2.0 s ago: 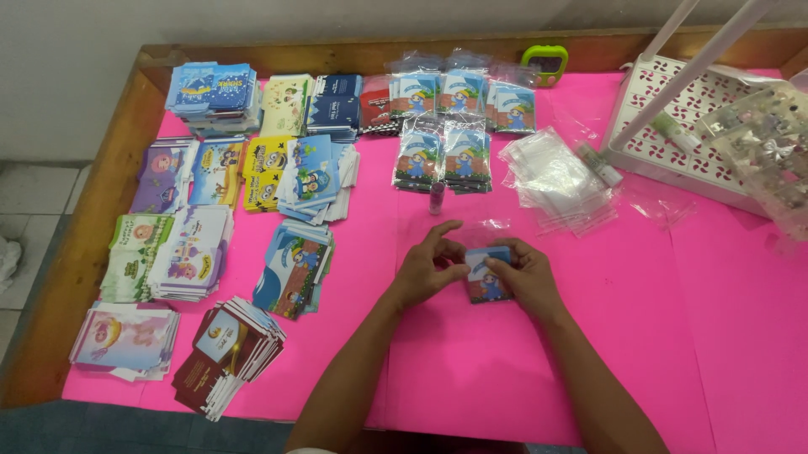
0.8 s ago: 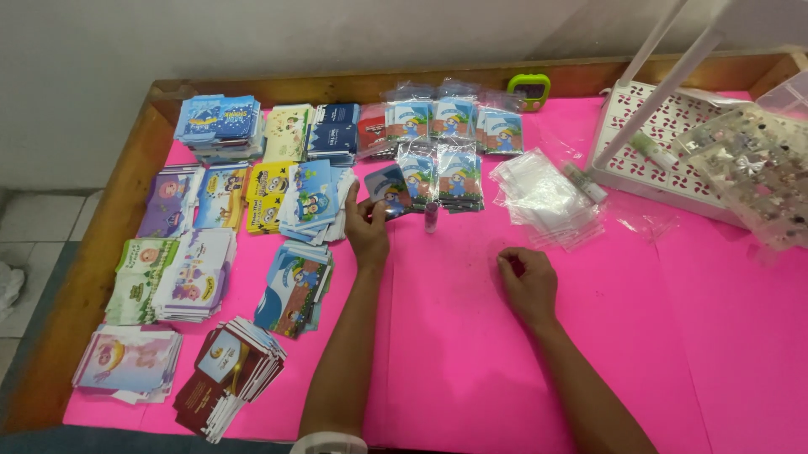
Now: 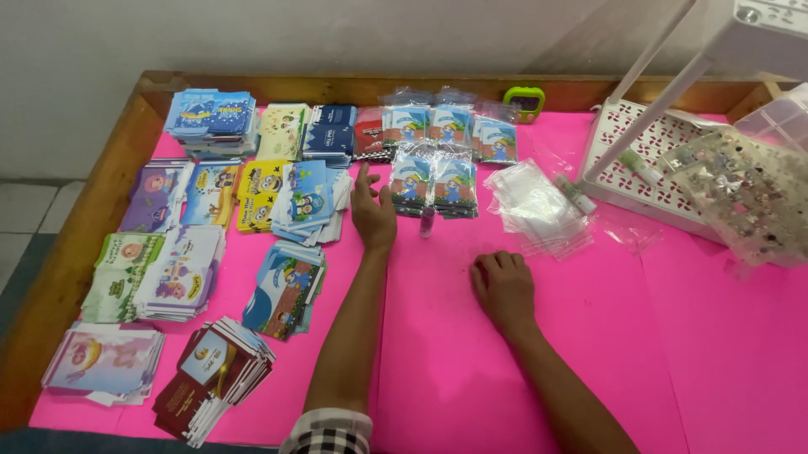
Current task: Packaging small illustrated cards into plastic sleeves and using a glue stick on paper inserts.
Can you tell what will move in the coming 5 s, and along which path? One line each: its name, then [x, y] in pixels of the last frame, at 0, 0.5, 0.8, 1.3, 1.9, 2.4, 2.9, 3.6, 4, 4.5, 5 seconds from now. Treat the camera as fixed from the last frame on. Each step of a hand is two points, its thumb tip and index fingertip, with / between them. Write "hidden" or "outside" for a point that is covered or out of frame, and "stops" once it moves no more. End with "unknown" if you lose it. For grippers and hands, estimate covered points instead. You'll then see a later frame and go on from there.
blue cartoon paper envelope: [282, 293] [282, 293] [279, 284] [408, 327] [421, 286] [409, 290] [412, 288] [409, 286] [409, 285] [412, 286] [415, 280]
purple and white glue stick: [427, 222] [427, 222] [427, 222] [427, 222] [464, 218] [473, 249] [448, 252] [426, 253] [427, 252] [448, 252] [461, 249]
left hand: [384, 189]/[365, 164] [327, 284]/[323, 251] [307, 287]/[299, 273] [385, 299]/[398, 281] [416, 256]/[423, 251] [406, 263]/[413, 250] [403, 268]/[410, 223] [406, 266]/[405, 219] [404, 266]/[409, 220] [421, 275]/[419, 231] [422, 268]/[422, 249]
right hand: [477, 269]/[480, 263] [484, 255]/[487, 254] [483, 255]/[486, 254] [423, 255]/[444, 225] [460, 231]/[466, 222] [471, 259]/[476, 249] [446, 257]/[461, 243] [420, 258]/[425, 237] [420, 259]/[425, 237] [438, 260]/[444, 235] [452, 257]/[466, 238]

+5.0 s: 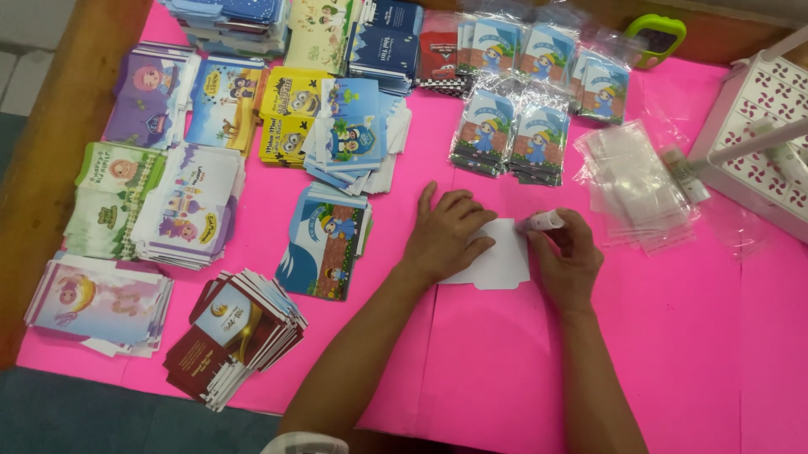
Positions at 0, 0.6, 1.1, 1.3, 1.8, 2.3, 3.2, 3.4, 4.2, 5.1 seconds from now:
purple and white glue stick: [540, 222] [541, 240] [540, 271] [553, 261] [580, 226] [564, 225] [556, 221] stops
left hand: [490, 239]/[494, 216] [487, 239]/[490, 227] [487, 241]/[491, 224] [490, 242]/[491, 219] [491, 237]/[486, 235] [490, 246]/[499, 233] [494, 245]/[508, 233] [495, 245]/[509, 233] [503, 245]/[515, 233] [494, 241]/[500, 234]
right hand: [531, 232]/[559, 213] [532, 253]/[561, 215] [534, 289]/[541, 249] [540, 272]/[560, 258] [583, 239]/[616, 216] [562, 235]/[611, 207] [560, 265]/[574, 248] [554, 265]/[563, 249] [524, 264]/[515, 255] [515, 261]/[509, 234]

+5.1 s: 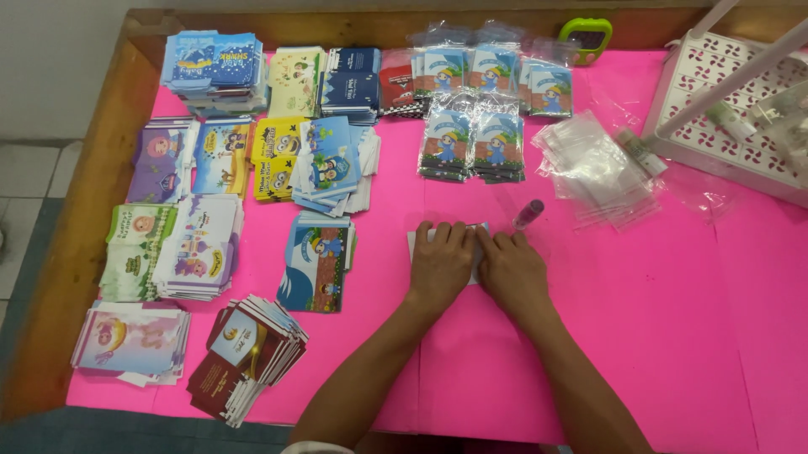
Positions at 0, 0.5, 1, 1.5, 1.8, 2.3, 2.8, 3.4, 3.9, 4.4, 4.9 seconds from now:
blue cartoon paper envelope: [454, 255] [465, 255] [456, 257] [475, 253] [478, 255] [472, 257] [473, 256] [486, 241] [469, 235] [469, 236] [457, 217]
clear plastic sleeve: hidden hidden hidden hidden hidden hidden hidden hidden [608, 189] [609, 199] [483, 256]
left hand: [464, 240]/[469, 233] [450, 243]/[447, 233] [451, 226]/[420, 200] [460, 244]/[465, 208] [464, 248]/[473, 215] [466, 285]/[479, 227] [458, 254]/[468, 211] [450, 231]/[454, 199] [454, 243]/[467, 228] [456, 243]/[471, 234] [439, 228]/[459, 212]
right hand: [489, 257]/[480, 232] [489, 260]/[479, 232] [490, 258]/[476, 232] [497, 250]/[496, 214] [500, 246]/[496, 215] [479, 255]/[479, 234] [483, 258]/[490, 223] [498, 243]/[497, 248] [592, 224]/[599, 210] [600, 210]/[601, 201] [484, 252]/[483, 259]

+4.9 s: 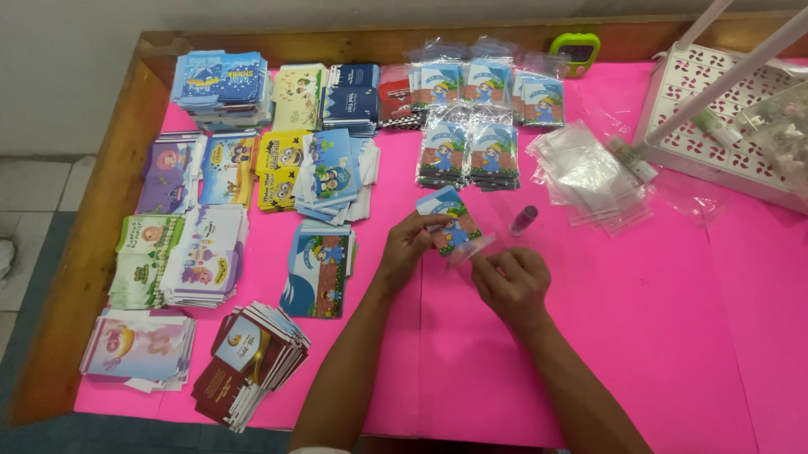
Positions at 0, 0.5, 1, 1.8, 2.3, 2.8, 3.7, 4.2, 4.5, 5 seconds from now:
blue cartoon paper envelope: [449, 221] [455, 226] [450, 226] [450, 241] [454, 246] [451, 240] [433, 218] [435, 234] [437, 237] [426, 251]
clear plastic sleeve: [475, 257] [468, 252] [454, 258] [471, 260] [469, 259] [458, 259] [449, 291] [448, 301] [451, 293] [458, 302]
left hand: [432, 231]/[452, 216] [451, 238]/[458, 226] [448, 231]/[453, 226] [432, 221]/[448, 241] [453, 242]/[454, 253] [447, 233]/[449, 249] [427, 222]/[409, 185] [433, 237]/[421, 198] [430, 239]/[430, 204] [425, 243]/[424, 216]
right hand: [476, 254]/[475, 261] [465, 263]/[456, 261] [438, 282]/[441, 270] [469, 258]/[469, 260] [471, 247]/[471, 252] [454, 277]/[461, 261] [475, 269]/[472, 273] [459, 263]/[459, 272] [461, 252]/[467, 248] [459, 261]/[467, 240]

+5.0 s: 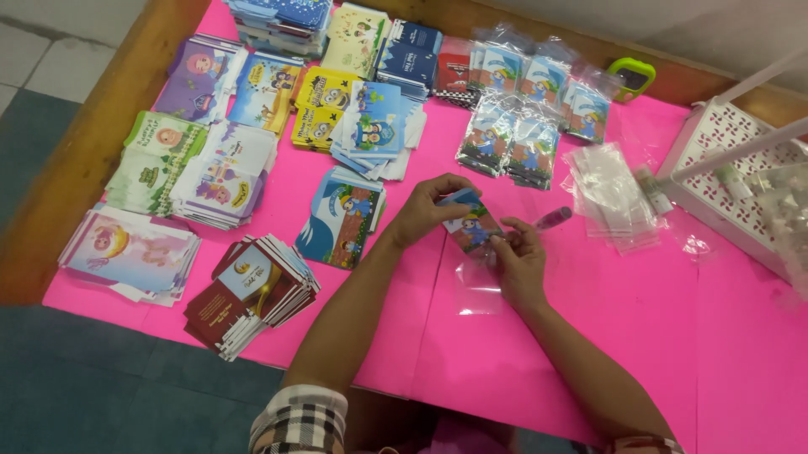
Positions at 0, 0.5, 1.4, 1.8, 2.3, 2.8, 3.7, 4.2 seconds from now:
blue cartoon paper envelope: [468, 219] [468, 229] [464, 233] [481, 224] [486, 227] [491, 248] [491, 252] [492, 245]
clear plastic sleeve: [480, 276] [485, 282] [483, 276] [486, 269] [490, 260] [493, 254] [491, 247] [493, 240]
left hand: [471, 211]/[476, 185] [478, 219]/[481, 214] [476, 233]/[489, 198] [469, 211]/[476, 192] [469, 206]/[474, 193] [486, 227]/[485, 217] [484, 223]/[486, 217] [481, 221]/[488, 214]
right hand: [490, 238]/[502, 220] [487, 242]/[489, 230] [479, 246]/[482, 240] [495, 229]/[503, 224] [485, 251]/[495, 207] stops

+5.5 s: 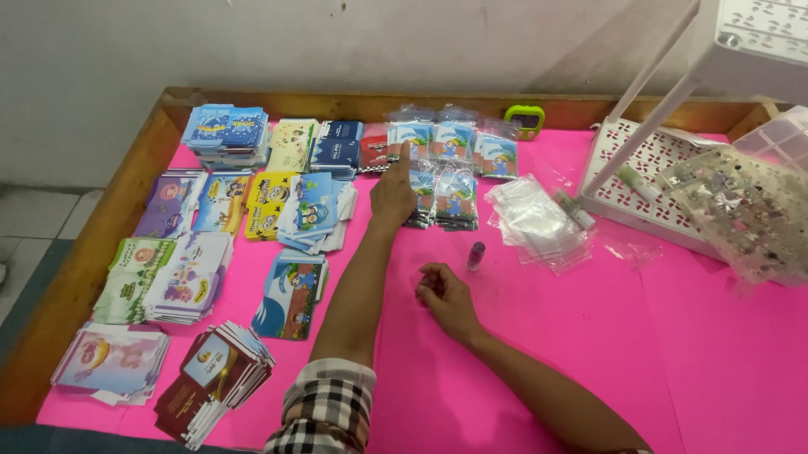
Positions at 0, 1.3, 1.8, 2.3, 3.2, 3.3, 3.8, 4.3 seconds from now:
blue cartoon paper envelope: [288, 298] [270, 300] [414, 285] [426, 278] [420, 282] stops
purple and white glue stick: [476, 256] [476, 256] [478, 258] [471, 247] [436, 241] [435, 241] [430, 245] [436, 244]
left hand: [404, 190]/[406, 143] [310, 276]/[314, 263] [414, 258]/[429, 239] [418, 273]/[411, 248] [419, 272]/[405, 265] stops
right hand: [420, 288]/[420, 271] [460, 270]/[483, 260] [461, 263]/[474, 245] [465, 258]/[482, 234] [426, 249]/[445, 227] [427, 249]/[443, 227] [424, 250]/[429, 228] [428, 248]/[431, 226]

